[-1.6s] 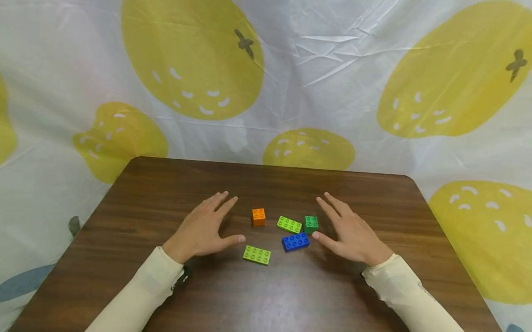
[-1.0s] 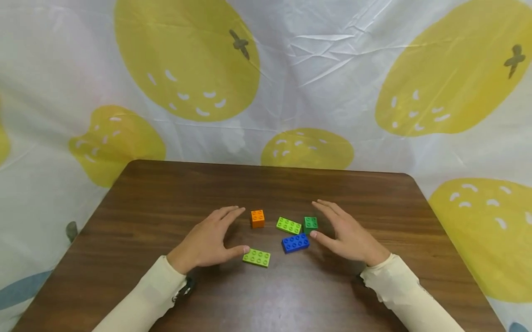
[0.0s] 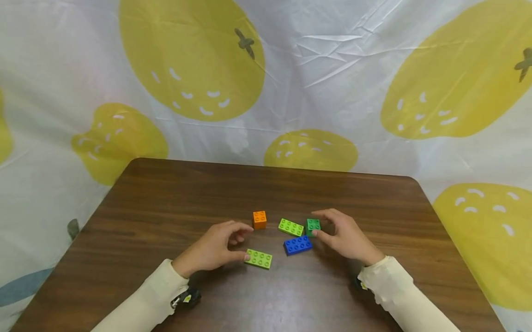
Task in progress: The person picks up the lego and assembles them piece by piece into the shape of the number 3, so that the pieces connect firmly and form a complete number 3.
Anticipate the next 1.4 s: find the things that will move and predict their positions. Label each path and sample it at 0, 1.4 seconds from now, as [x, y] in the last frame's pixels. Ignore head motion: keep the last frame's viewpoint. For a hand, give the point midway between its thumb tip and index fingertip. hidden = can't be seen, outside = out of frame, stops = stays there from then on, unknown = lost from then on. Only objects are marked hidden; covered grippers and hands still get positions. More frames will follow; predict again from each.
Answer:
left hand: [255, 239] [257, 253]

